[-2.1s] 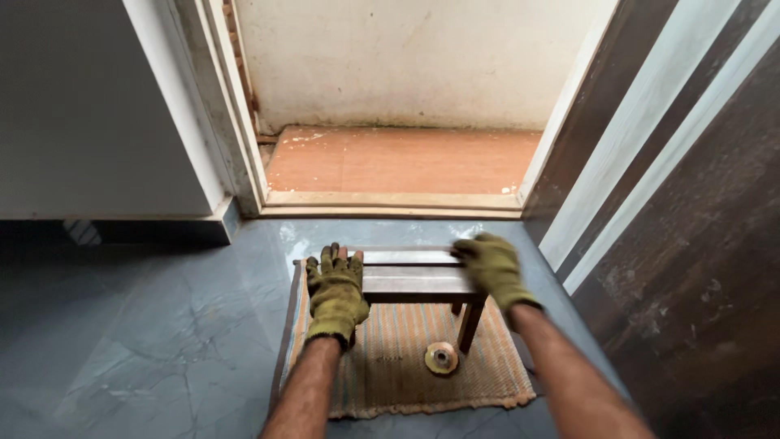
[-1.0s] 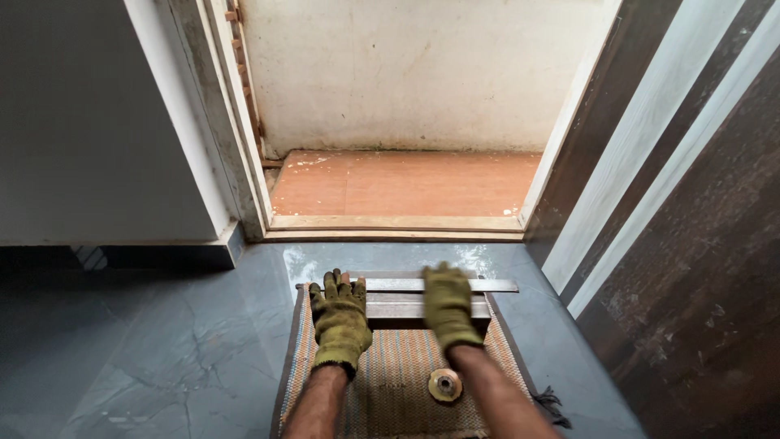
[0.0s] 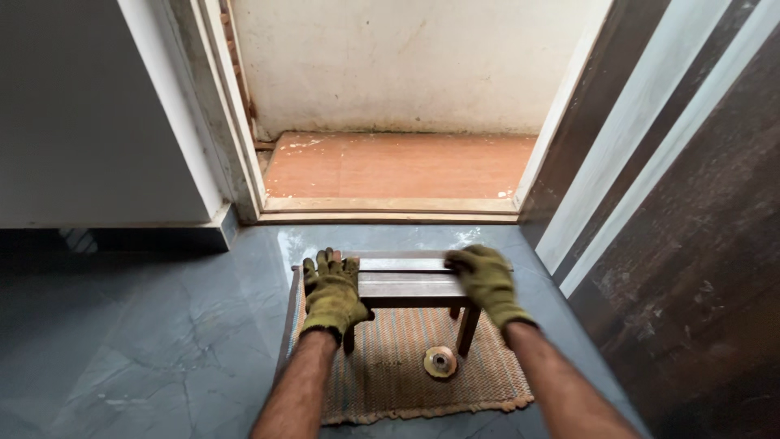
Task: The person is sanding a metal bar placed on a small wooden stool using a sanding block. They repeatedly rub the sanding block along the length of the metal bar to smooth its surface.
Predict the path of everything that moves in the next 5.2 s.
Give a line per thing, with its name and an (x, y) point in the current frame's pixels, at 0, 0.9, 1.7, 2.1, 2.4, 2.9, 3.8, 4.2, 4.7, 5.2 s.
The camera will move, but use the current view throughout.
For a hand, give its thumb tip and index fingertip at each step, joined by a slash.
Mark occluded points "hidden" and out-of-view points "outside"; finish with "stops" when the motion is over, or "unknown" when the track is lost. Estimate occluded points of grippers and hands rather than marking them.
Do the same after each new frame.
long flat metal bar: (407, 263) (404, 266) (407, 260) (407, 262) (407, 261) (405, 262) (398, 257) (370, 259) (367, 262) (362, 264)
small brown sanding block: (457, 260) (498, 261) (385, 262) (457, 258) (404, 255) (417, 254) (479, 253) (463, 252) (455, 252) (441, 253)
left hand: (370, 315)/(353, 258) (367, 316)/(353, 259) (368, 266)/(351, 244) (354, 261)/(357, 256) (390, 266)/(384, 257) (385, 257)/(385, 253) (392, 266)/(378, 270) (379, 266)/(366, 261) (396, 264)/(392, 256) (392, 266)/(388, 256)
right hand: (450, 269)/(448, 260) (498, 268)/(496, 265) (380, 269)/(378, 256) (453, 269)/(447, 258) (401, 269)/(395, 258) (416, 258)/(413, 252) (479, 261)/(472, 257) (452, 256)/(455, 245) (445, 249)/(444, 245) (434, 254)/(433, 251)

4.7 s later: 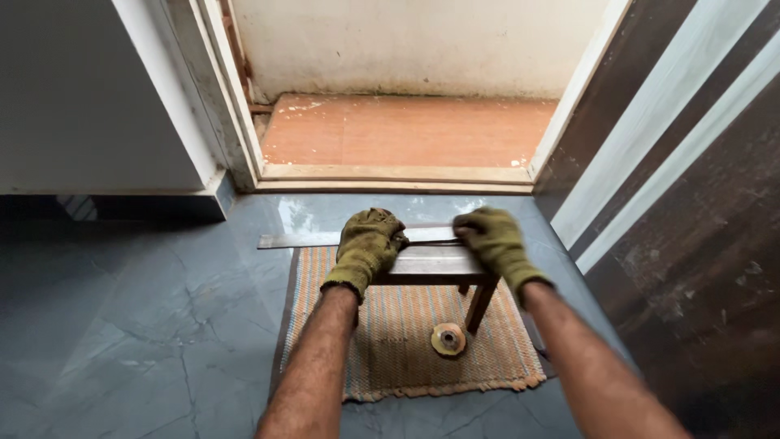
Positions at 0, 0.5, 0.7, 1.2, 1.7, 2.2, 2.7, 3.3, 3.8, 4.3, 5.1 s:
long flat metal bar: (370, 238) (366, 239) (365, 240) (361, 240) (356, 239) (360, 241) (358, 239) (346, 236) (342, 238) stops
small brown sanding block: (466, 228) (451, 229) (450, 230) (443, 232) (449, 235) (464, 236) (463, 231) (442, 234) (466, 238) (451, 227) (443, 233)
left hand: (403, 240)/(397, 231) (397, 242)/(393, 232) (406, 242)/(391, 235) (397, 240)/(388, 235) (309, 229)/(280, 231) (428, 240)/(418, 237) (425, 239)/(419, 230) (406, 240)/(400, 236) (416, 240)/(398, 234) (436, 242)/(417, 231) (432, 243)/(412, 226)
right hand: (455, 225)/(455, 221) (443, 230)/(443, 227) (440, 231)/(438, 231) (434, 233)/(432, 230) (447, 236)/(445, 232) (461, 236)/(458, 232) (456, 237)/(451, 233) (451, 242)/(443, 228) (469, 241)/(462, 231) (449, 242)/(444, 227) (446, 241)/(440, 229)

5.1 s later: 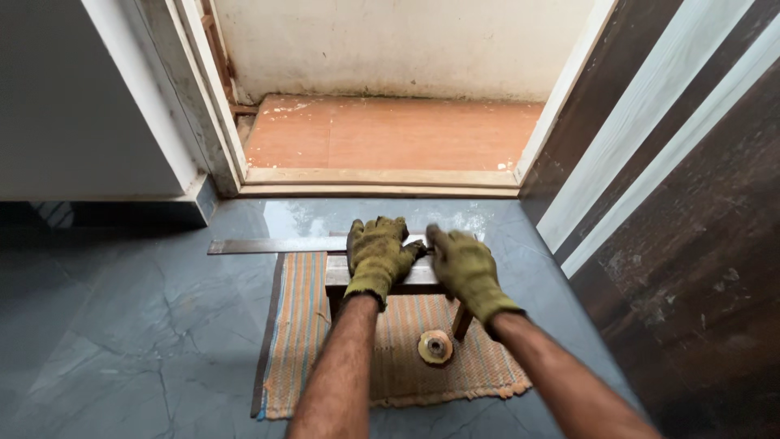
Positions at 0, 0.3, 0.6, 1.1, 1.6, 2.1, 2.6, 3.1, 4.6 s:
small brown sanding block: (435, 238) (436, 232) (433, 239) (434, 242) (450, 239) (452, 246) (447, 245) (451, 246) (427, 243)
left hand: (424, 248)/(404, 230) (423, 246)/(402, 229) (424, 250)/(407, 228) (420, 247)/(402, 236) (413, 246)/(401, 235) (407, 252)/(395, 247) (396, 250)/(386, 243) (392, 250)/(385, 244) (394, 247)/(380, 240)
right hand: (439, 245)/(432, 233) (442, 240)/(433, 226) (439, 251)/(429, 226) (441, 247)/(432, 235) (451, 246)/(443, 237) (454, 247)/(446, 241) (454, 245)/(448, 239) (460, 247)/(448, 239) (426, 252)/(421, 237)

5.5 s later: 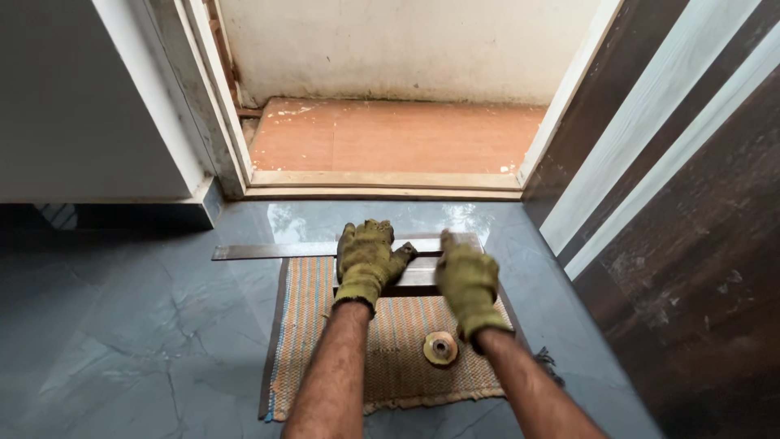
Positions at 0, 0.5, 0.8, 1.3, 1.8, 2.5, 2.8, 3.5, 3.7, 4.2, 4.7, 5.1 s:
small brown sanding block: (447, 241) (447, 236) (448, 240) (438, 252) (439, 243) (440, 239) (439, 243) (442, 242) (442, 244) (432, 254) (437, 238) (441, 239)
right hand: (453, 259)/(445, 238) (450, 259)/(454, 250) (450, 263)/(450, 243) (440, 255)/(442, 232) (439, 258)/(435, 249) (441, 264)/(440, 240) (435, 268)/(441, 242) (439, 262)/(445, 234) (440, 270)/(446, 243) (441, 274)/(439, 236) (444, 269)/(435, 237) (433, 268)/(444, 238)

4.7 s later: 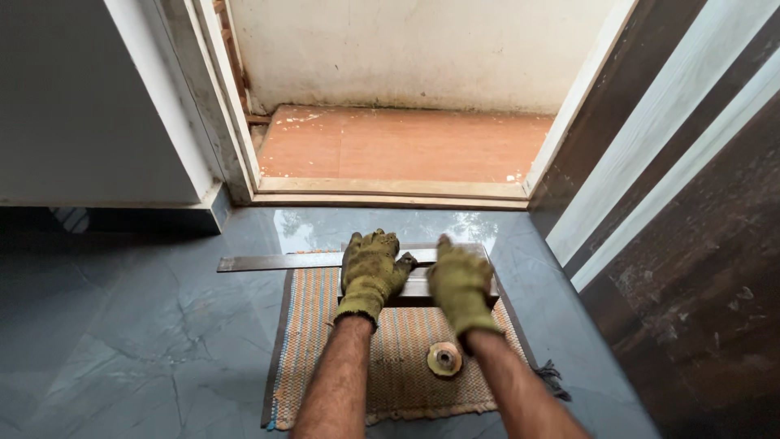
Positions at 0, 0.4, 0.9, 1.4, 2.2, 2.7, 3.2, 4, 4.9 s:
long flat metal bar: (338, 259) (338, 259) (337, 260) (335, 261) (338, 261) (340, 261) (340, 259) (344, 256) (449, 252)
small brown sanding block: (444, 246) (448, 248) (445, 262) (454, 263) (446, 258) (442, 258) (432, 249) (457, 252) (459, 251)
left hand: (413, 258)/(393, 244) (415, 262)/(392, 246) (414, 260)/(395, 250) (414, 259)/(393, 245) (413, 264)/(395, 256) (411, 266)/(397, 258) (409, 262)/(400, 261) (286, 244)/(270, 251) (382, 242)/(362, 242)
right hand: (450, 277)/(442, 245) (440, 277)/(450, 247) (446, 285)/(459, 250) (443, 283)/(462, 262) (453, 262)/(449, 254) (449, 260)/(444, 252) (438, 257)/(437, 255) (465, 263)/(465, 259) (463, 264)/(456, 260)

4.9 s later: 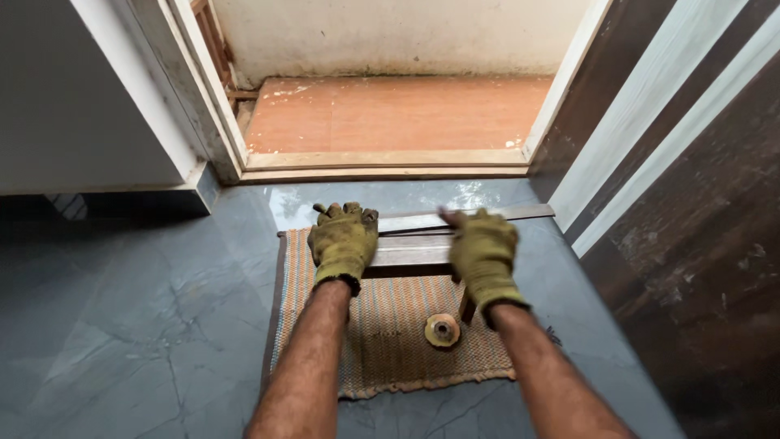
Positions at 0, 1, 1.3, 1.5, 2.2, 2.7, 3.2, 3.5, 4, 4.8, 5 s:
long flat metal bar: (441, 219) (434, 215) (445, 222) (438, 219) (437, 222) (444, 221) (446, 222) (446, 217) (439, 224) (365, 229) (316, 228)
small brown sanding block: (451, 218) (441, 210) (432, 221) (368, 224) (373, 230) (404, 226) (516, 217) (398, 218) (472, 218) (374, 234) (425, 216)
left hand: (370, 213)/(350, 214) (333, 214)/(326, 216) (345, 219)/(333, 209) (340, 211)/(331, 218) (340, 223)/(333, 215) (342, 206)/(328, 215) (369, 214)/(377, 209) (388, 224)/(382, 217) (369, 226)/(370, 220) (306, 232)/(307, 225) (262, 229)/(264, 224)
right hand: (455, 231)/(449, 227) (434, 204)/(443, 229) (426, 229)/(435, 229) (366, 229)/(377, 232) (374, 240)/(384, 248) (395, 249)/(395, 235) (514, 228)/(515, 216) (403, 222)/(415, 220) (467, 221)/(471, 232) (382, 238)/(382, 237) (427, 225)/(421, 219)

